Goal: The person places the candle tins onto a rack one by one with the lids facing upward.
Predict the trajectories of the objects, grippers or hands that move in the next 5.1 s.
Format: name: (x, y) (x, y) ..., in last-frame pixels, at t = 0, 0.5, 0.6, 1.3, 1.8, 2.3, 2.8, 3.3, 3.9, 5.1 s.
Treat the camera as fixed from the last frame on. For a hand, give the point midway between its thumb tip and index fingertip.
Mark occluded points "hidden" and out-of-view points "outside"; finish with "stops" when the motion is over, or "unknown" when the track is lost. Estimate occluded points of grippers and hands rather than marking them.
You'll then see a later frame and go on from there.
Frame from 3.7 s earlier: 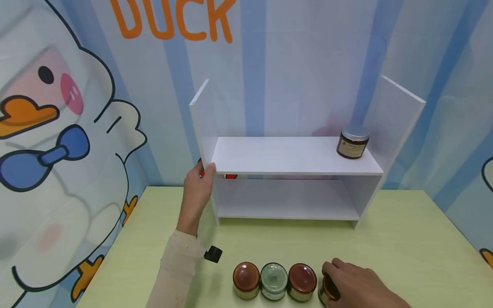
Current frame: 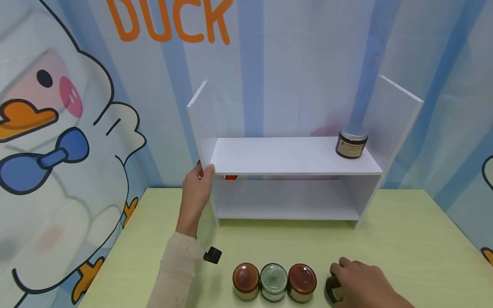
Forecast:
amber candle jar with black lid: (336, 289) (338, 288) (338, 287) (341, 285) (339, 283) (339, 281) (337, 279) stops
right hand: (325, 283) (325, 280) (324, 280) (323, 274) (323, 272) (323, 269) (321, 265) stops

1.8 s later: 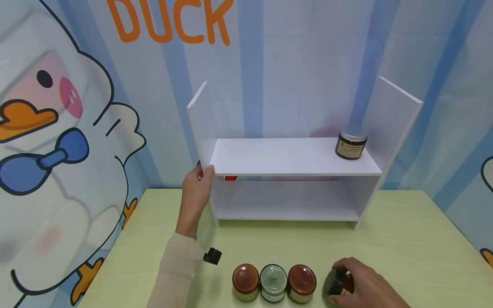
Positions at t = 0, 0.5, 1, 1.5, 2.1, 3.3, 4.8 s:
right hand: (323, 273) (323, 270) (321, 266) stops

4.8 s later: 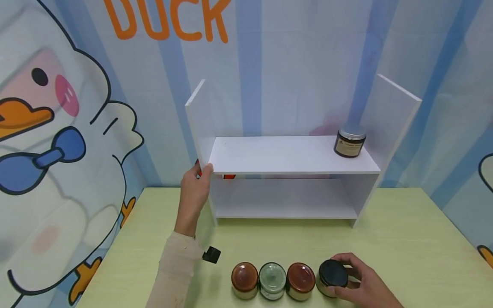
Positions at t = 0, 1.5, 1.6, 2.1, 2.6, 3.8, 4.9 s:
amber candle jar with black lid: (332, 278) (333, 278) (333, 278) (334, 276) (334, 271) (337, 240) (339, 209)
right hand: (322, 262) (323, 259) (324, 259) (323, 258) (324, 253) (327, 223) (331, 195)

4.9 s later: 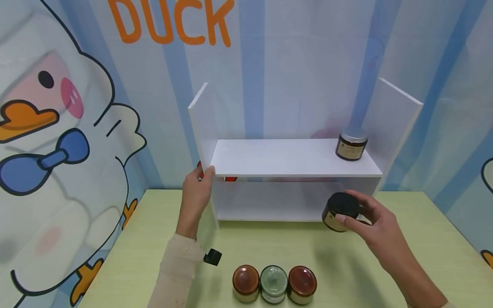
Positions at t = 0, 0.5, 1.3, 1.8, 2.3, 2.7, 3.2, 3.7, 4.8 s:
amber candle jar with black lid: (340, 212) (343, 202) (351, 187) (352, 180) (352, 176) (349, 173) (348, 169) (345, 168) (338, 163)
right hand: (333, 198) (337, 190) (344, 178) (345, 172) (345, 169) (344, 164) (341, 161) (338, 158) (331, 153)

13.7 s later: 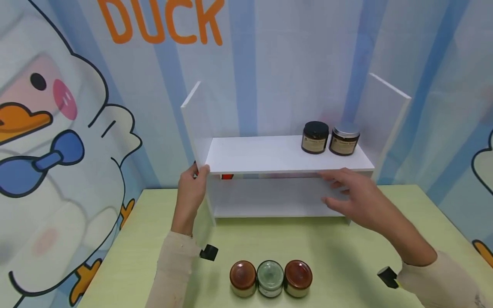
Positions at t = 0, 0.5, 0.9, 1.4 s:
right hand: (314, 184) (307, 219) (303, 237) (301, 259)

